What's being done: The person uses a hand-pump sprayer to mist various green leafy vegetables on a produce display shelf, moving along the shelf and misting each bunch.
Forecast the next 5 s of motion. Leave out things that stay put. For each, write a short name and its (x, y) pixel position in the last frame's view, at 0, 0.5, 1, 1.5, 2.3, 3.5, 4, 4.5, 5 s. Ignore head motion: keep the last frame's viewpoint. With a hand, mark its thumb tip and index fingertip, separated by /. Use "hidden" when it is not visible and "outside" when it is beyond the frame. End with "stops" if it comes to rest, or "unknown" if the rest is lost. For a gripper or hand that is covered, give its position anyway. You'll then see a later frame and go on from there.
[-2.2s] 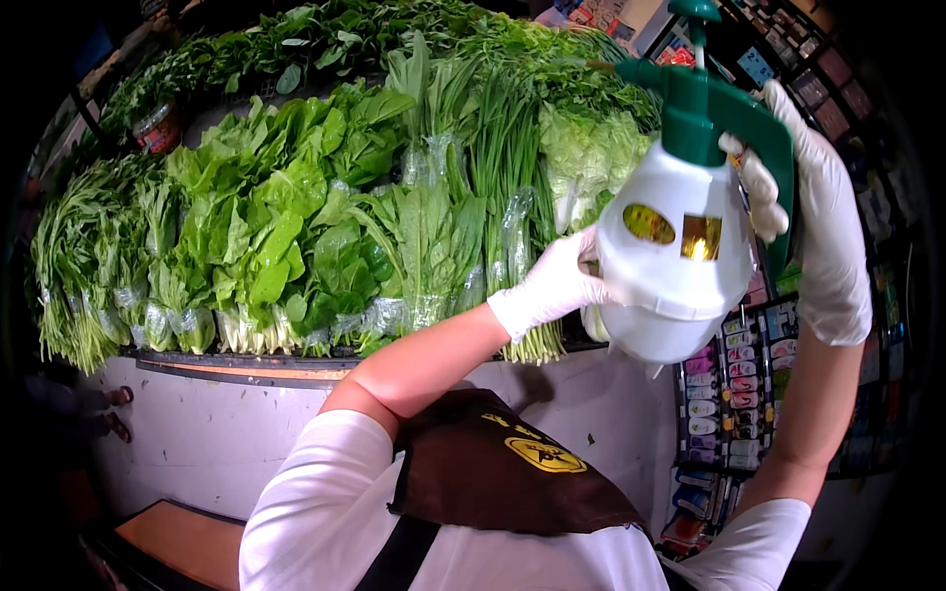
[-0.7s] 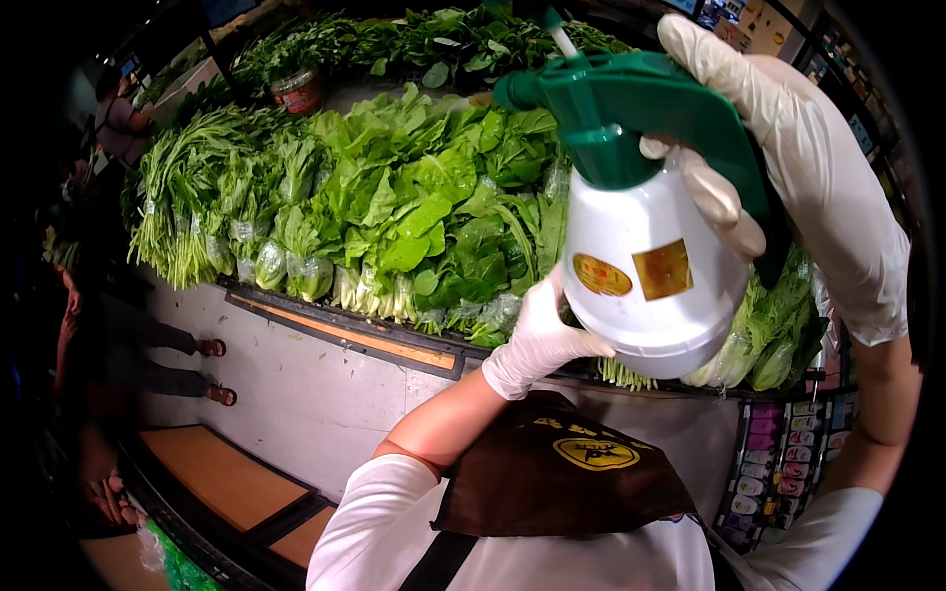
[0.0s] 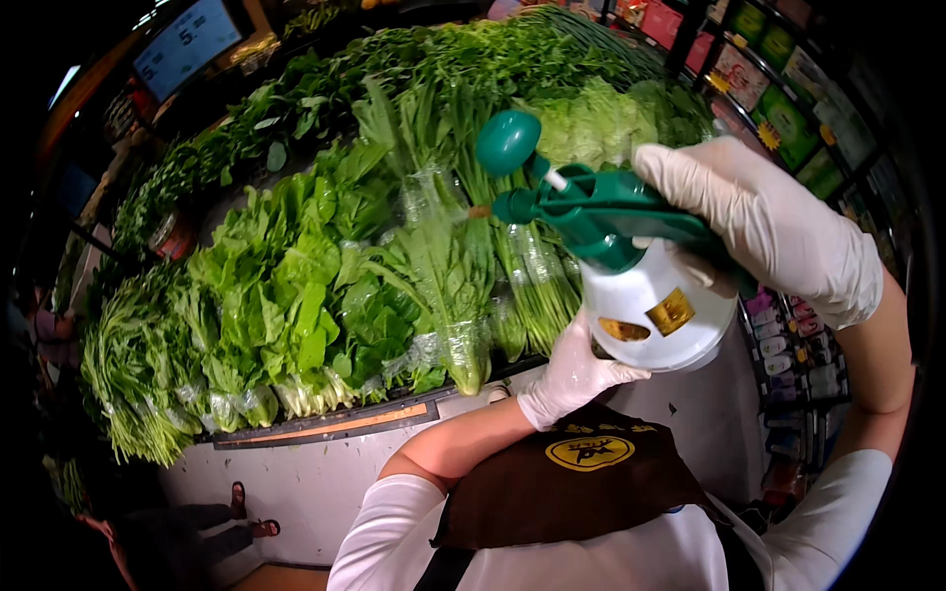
white and green hand-pump sprayer: (639, 273) (780, 292) (787, 309) (767, 304) (765, 368) (773, 369) (787, 339) (811, 327) (810, 313)
pale green napa cabbage with white stem: hidden (628, 248) (628, 248) (628, 248) (628, 248) (589, 248) (606, 261) stops
left hand: (646, 379)/(615, 290) (737, 361)/(730, 272) (759, 354)/(748, 301) (757, 359)/(740, 296) (744, 418)/(758, 375) (596, 278)/(560, 259) (714, 377)/(709, 317) (802, 368)/(799, 329) (800, 355)/(799, 315)
right hand: (643, 151)/(671, 249) (847, 265)/(816, 289) (828, 307)/(808, 310) (802, 314)/(788, 314) (794, 370)/(777, 373) (816, 354)/(790, 368) (831, 315)/(805, 329) (837, 312)/(825, 315) (832, 299)/(823, 300)

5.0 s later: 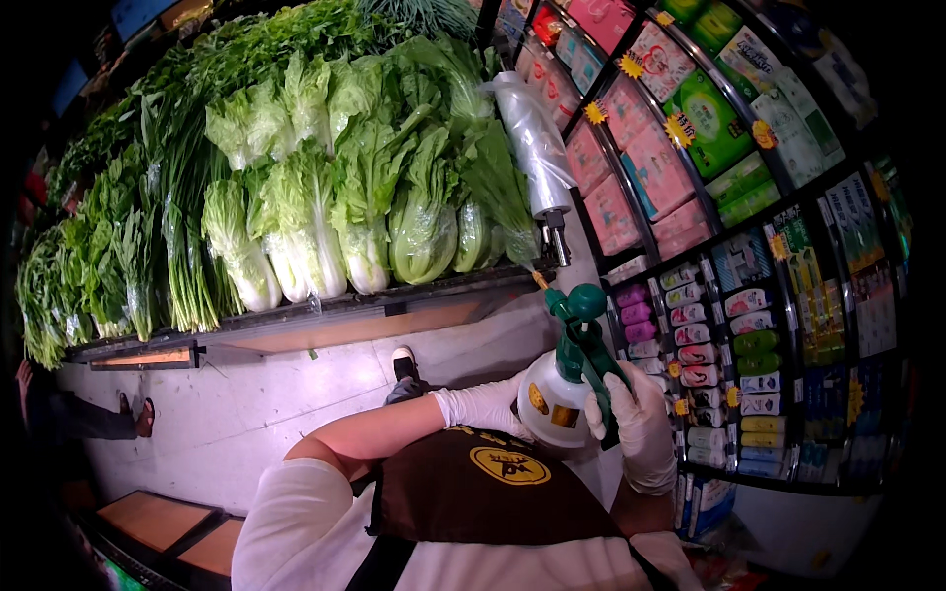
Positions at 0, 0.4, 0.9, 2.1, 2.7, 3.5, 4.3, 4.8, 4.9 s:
white and green hand-pump sprayer: (569, 380) (573, 251) (542, 238) (464, 377) (563, 416) (458, 409) (533, 344) (692, 237) (695, 213)
left hand: (545, 438)/(575, 373) (526, 328)/(541, 242) (515, 330)/(525, 248) (461, 437)/(453, 372) (521, 458)/(548, 399) (445, 452)/(466, 390) (519, 411)/(518, 362) (677, 301)/(657, 253) (685, 275)/(663, 221)
right hand: (608, 374)/(588, 367) (636, 208)/(602, 233) (585, 146)/(559, 187) (493, 376)/(471, 376) (605, 430)/(582, 425) (461, 440)/(450, 433) (553, 415)/(553, 386) (750, 244)/(731, 241) (747, 213)/(729, 216)

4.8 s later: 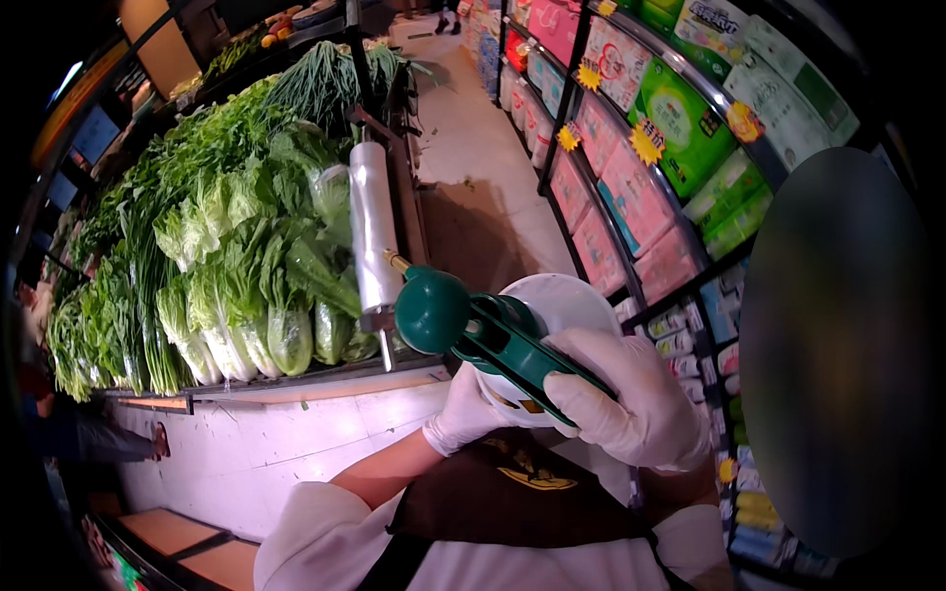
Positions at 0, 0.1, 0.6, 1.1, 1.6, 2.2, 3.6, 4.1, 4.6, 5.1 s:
white and green hand-pump sprayer: (529, 340) (541, 298) (531, 109) (513, 57) (460, 34) (422, 24) (356, 3) (292, 22) (327, 10) (270, 40)
left hand: (542, 415)/(531, 344) (561, 378)/(534, 300) (551, 166)/(518, 135) (536, 91)/(510, 82) (481, 59)/(454, 55) (433, 45)/(421, 48) (380, 36)/(371, 44) (368, 34)/(359, 40) (358, 31)/(350, 37) (317, 38)/(310, 44)
right hand: (548, 387)/(541, 367) (579, 310)/(566, 310) (558, 76)/(549, 85) (521, 32)/(514, 38) (472, 8)/(470, 13) outside/(425, 3) outside (282, 12)/(286, 19) (301, 4)/(310, 8) (266, 34)/(266, 45)

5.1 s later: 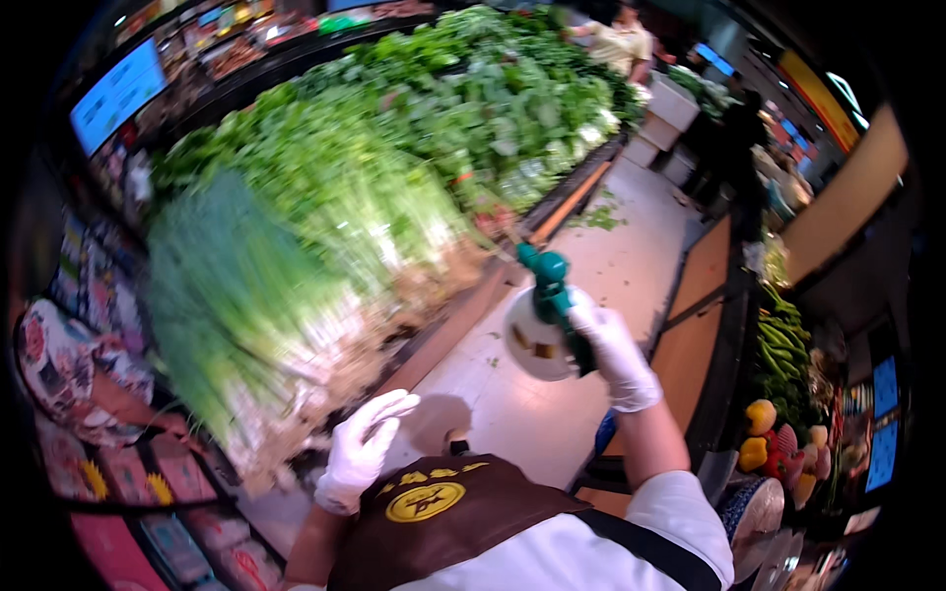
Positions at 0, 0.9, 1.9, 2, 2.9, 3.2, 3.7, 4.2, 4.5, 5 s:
white and green hand-pump sprayer: (548, 318) (529, 386) (518, 405) (519, 402) (509, 404) (501, 388) (494, 391) (491, 394) (511, 396) (511, 392)
left hand: (393, 417)/(403, 392) (533, 330)/(512, 355) (538, 373)/(512, 390) (537, 385)/(510, 395) (534, 358)/(511, 377) (527, 335)/(492, 360) (537, 328)/(500, 350) (517, 328)/(485, 354) (521, 343)/(486, 370) (529, 323)/(491, 357)
right hand: (574, 303)/(559, 310) (480, 431)/(491, 418) (475, 442)/(477, 432) (478, 445)/(482, 433) (475, 432)/(477, 425) (474, 429)/(476, 420) (479, 426)/(481, 417) (474, 431)/(483, 420) stops

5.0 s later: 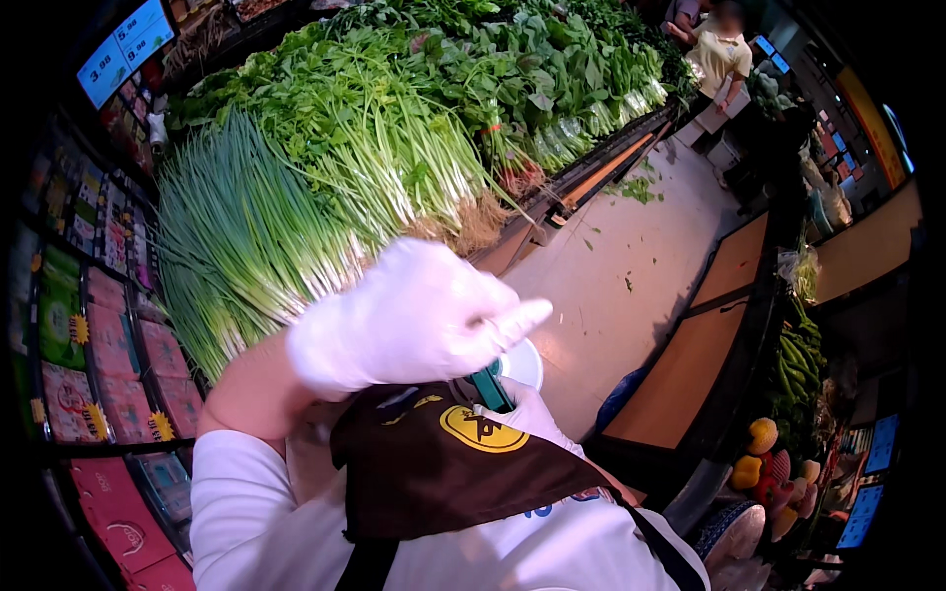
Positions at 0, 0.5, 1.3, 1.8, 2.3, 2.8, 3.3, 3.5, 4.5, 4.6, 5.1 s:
white and green hand-pump sprayer: (503, 375) (497, 385) (520, 300) (495, 270) (541, 176) (451, 218) (310, 192) (332, 272) (574, 184) (599, 148) (655, 158)
left hand: (525, 312)/(479, 344) (553, 326)/(502, 344) (442, 311)/(450, 309) (347, 339)/(365, 336) (304, 354)/(325, 348) (279, 367)/(301, 362) (375, 317)/(326, 214) (362, 336)/(363, 277) (461, 289)/(463, 257) (482, 274)/(482, 247) (540, 249)/(528, 236)
right hand: (469, 410)/(472, 394) (475, 406)/(476, 390) (586, 250)/(557, 285) (547, 204)/(538, 246) (608, 73)/(589, 119) (493, 36)/(516, 120) (264, 59)/(316, 118) (242, 130)/(317, 189) (615, 51)/(603, 109) (624, 37)/(623, 90) (660, 89)/(665, 129)

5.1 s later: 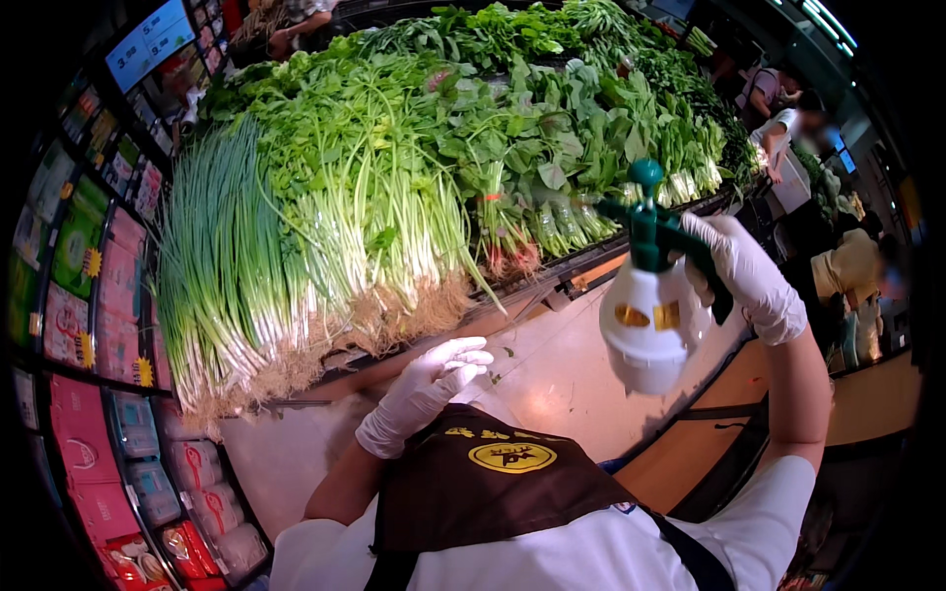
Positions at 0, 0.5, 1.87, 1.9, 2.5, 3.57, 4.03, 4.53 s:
white and green hand-pump sprayer: (652, 300) (706, 257) (656, 341) (671, 324) (618, 272) (696, 262) (710, 246) (558, 241)
left hand: (474, 370)/(480, 343) (503, 335)/(517, 316) (481, 299)/(495, 289) (477, 297)/(492, 288) (466, 284)/(478, 270) (587, 278)/(578, 265) (530, 296)/(521, 280) (429, 328)/(429, 305)
right hand: (687, 209)/(683, 261) (776, 212)/(748, 251) (718, 268)/(700, 311) (723, 264)/(707, 305) (687, 205)/(669, 248) (722, 234)/(708, 256) (737, 218)/(726, 235) (630, 147)/(619, 187)

